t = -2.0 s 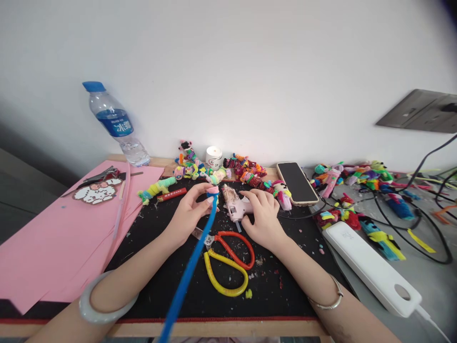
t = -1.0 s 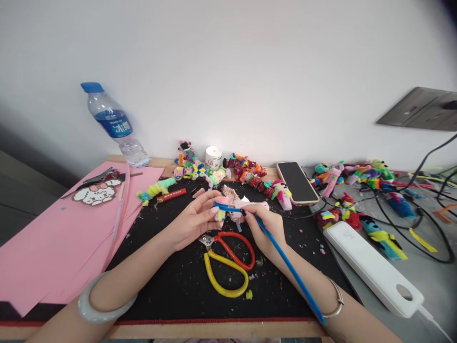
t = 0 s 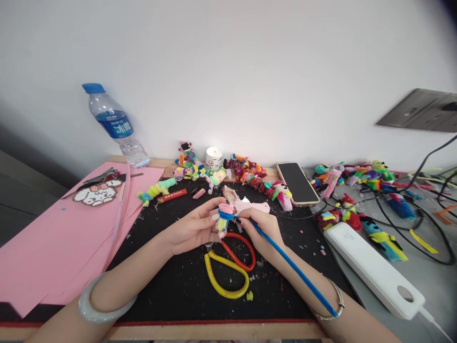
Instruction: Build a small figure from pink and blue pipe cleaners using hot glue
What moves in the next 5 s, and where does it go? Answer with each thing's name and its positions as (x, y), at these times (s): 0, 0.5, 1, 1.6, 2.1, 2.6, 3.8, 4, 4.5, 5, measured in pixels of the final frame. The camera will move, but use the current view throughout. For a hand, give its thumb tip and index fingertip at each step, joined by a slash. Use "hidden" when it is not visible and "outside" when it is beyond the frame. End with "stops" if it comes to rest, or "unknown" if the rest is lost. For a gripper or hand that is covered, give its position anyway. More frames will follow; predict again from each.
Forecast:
small pink pipe cleaner figure: (225, 216) (227, 216) (227, 213) (227, 212) (228, 213) (228, 214) (216, 197) stops
long blue pipe cleaner: (278, 251) (279, 257) (279, 257) (279, 255) (278, 256) (278, 256) (220, 260) (213, 260) (170, 249) (158, 250)
pink hot glue gun: (241, 204) (241, 204) (241, 204) (241, 204) (241, 204) (241, 204) (238, 206) (237, 206) (247, 203) (249, 210)
left hand: (220, 218)/(227, 202) (222, 218)/(229, 204) (230, 223)/(229, 202) (230, 220)/(231, 203) (229, 223)/(231, 205) (229, 221)/(230, 206) (218, 203)/(217, 191) (216, 201)/(214, 188) stops
right hand: (241, 217)/(237, 221) (242, 217)/(235, 220) (242, 216)/(239, 224) (242, 215)/(239, 222) (242, 214)/(240, 222) (242, 215)/(239, 221) (254, 213)/(243, 200) (253, 216)/(244, 199) (249, 207)/(246, 197) (243, 210)/(244, 209)

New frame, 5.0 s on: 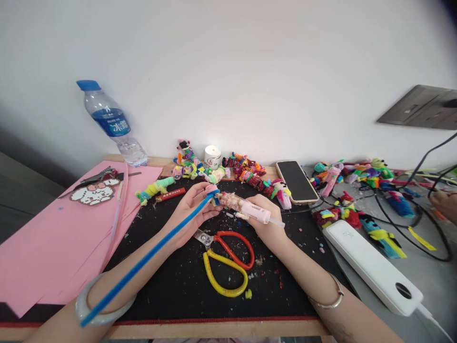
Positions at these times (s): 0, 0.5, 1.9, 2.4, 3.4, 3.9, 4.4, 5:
small pink pipe cleaner figure: (213, 193) (213, 193) (211, 193) (215, 197) (225, 210) stops
long blue pipe cleaner: (156, 250) (154, 249) (152, 239) (213, 266) (270, 239) (269, 245) stops
pink hot glue gun: (248, 209) (248, 209) (246, 203) (236, 210) (235, 201) stops
left hand: (213, 199)/(211, 185) (213, 199)/(211, 185) (210, 197)/(208, 184) (215, 201)/(215, 190) (223, 212)/(227, 198) (224, 212)/(229, 197) (224, 210)/(228, 197) (228, 218)/(230, 200)
right hand: (242, 209)/(243, 208) (242, 209)/(243, 209) (242, 206)/(244, 204) (248, 216)/(241, 193) (243, 210)/(240, 217) (241, 211)/(239, 219) stops

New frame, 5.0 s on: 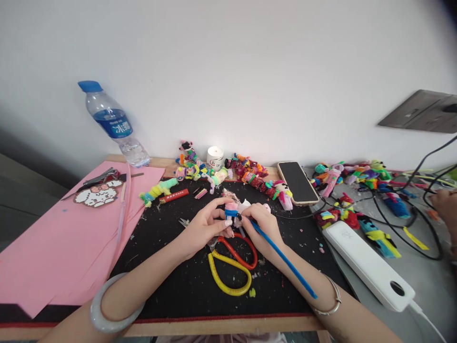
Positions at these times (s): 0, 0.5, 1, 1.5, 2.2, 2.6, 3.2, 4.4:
small pink pipe cleaner figure: (231, 212) (231, 211) (230, 211) (217, 197) (216, 196) (218, 198) (231, 214) (233, 214)
long blue pipe cleaner: (274, 247) (274, 248) (274, 245) (262, 214) (262, 212) (264, 216) (277, 247) (278, 247)
left hand: (233, 221)/(234, 203) (233, 221)/(234, 204) (232, 218)/(232, 204) (220, 203)/(217, 190) (219, 202)/(218, 190) (221, 203)/(219, 192) (232, 219)/(236, 208) (233, 219)/(235, 209)
right hand: (244, 216)/(243, 224) (243, 215)/(243, 223) (242, 217)/(242, 222) (284, 183)/(294, 170) (284, 178)/(304, 172) (282, 186)/(283, 175) (248, 221)/(250, 225) (248, 220)/(246, 227)

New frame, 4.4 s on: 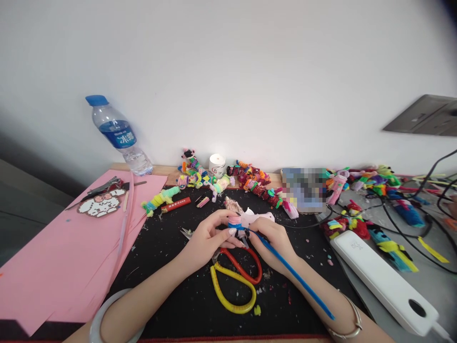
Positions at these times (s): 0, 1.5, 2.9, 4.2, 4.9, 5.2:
small pink pipe cleaner figure: (235, 225) (218, 204) (220, 208) (218, 206) (226, 217) (229, 220)
long blue pipe cleaner: (283, 261) (208, 273) (221, 279) (225, 271) (252, 280) (278, 260)
pink hot glue gun: (247, 216) (250, 213) (263, 222) (253, 210) (248, 213) (248, 213)
left hand: (235, 229)/(238, 219) (220, 210)/(218, 198) (221, 214)/(220, 200) (219, 212)/(218, 198) (227, 220)/(230, 208) (226, 224)/(233, 211)
right hand: (251, 231)/(249, 238) (258, 222)/(254, 206) (254, 226)/(255, 225) (256, 220)/(254, 207) (238, 246)/(232, 231) (250, 235)/(242, 233)

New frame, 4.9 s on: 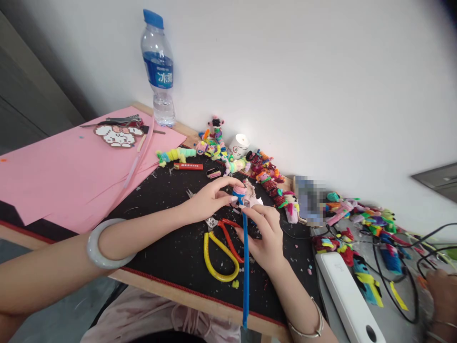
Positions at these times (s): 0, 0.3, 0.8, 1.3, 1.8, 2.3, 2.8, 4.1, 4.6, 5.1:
small pink pipe cleaner figure: (239, 195) (240, 199) (243, 205) (244, 207) (245, 204) (245, 205) (246, 205) (245, 208) stops
long blue pipe cleaner: (246, 257) (276, 250) (283, 243) (284, 246) (283, 245) (283, 245) (281, 243) (282, 245) stops
left hand: (238, 198)/(245, 189) (236, 202)/(247, 193) (238, 208)/(249, 197) (243, 211)/(253, 199) (245, 216)/(249, 196) (245, 216)/(249, 198) (246, 219)/(251, 198) (247, 216)/(248, 201) (244, 214)/(247, 201) (244, 214)/(247, 203)
right hand: (240, 225)/(241, 209) (254, 220)/(249, 215) (259, 213)/(256, 218) (258, 214)/(254, 219) (258, 213)/(254, 219) (257, 214)/(253, 217) (256, 214)/(253, 215) (255, 215)/(253, 215) (254, 215)/(251, 216) (252, 217)/(249, 216)

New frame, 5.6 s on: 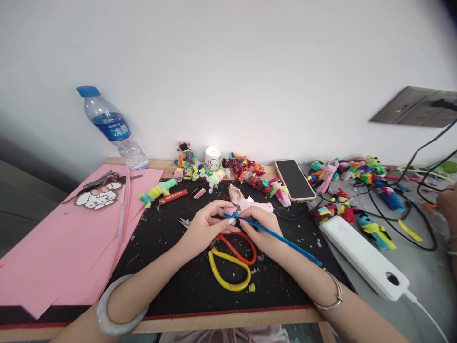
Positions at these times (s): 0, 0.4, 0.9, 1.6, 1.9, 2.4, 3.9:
small pink pipe cleaner figure: (231, 215) (231, 215) (233, 220) (233, 220) (233, 220) (234, 216) (234, 241)
long blue pipe cleaner: (278, 236) (277, 238) (267, 268) (267, 270) (269, 270) (197, 271) (188, 223)
left hand: (233, 220)/(233, 209) (233, 221)/(234, 208) (235, 225)/(239, 213) (234, 224)/(239, 214) (233, 224)/(238, 214) (236, 223)/(232, 207) (232, 245)/(237, 238)
right hand: (241, 220)/(239, 221) (242, 220)/(238, 220) (242, 227)/(246, 235) (241, 226)/(243, 233) (242, 227)/(242, 232) (247, 221)/(245, 213) (242, 247)/(239, 232)

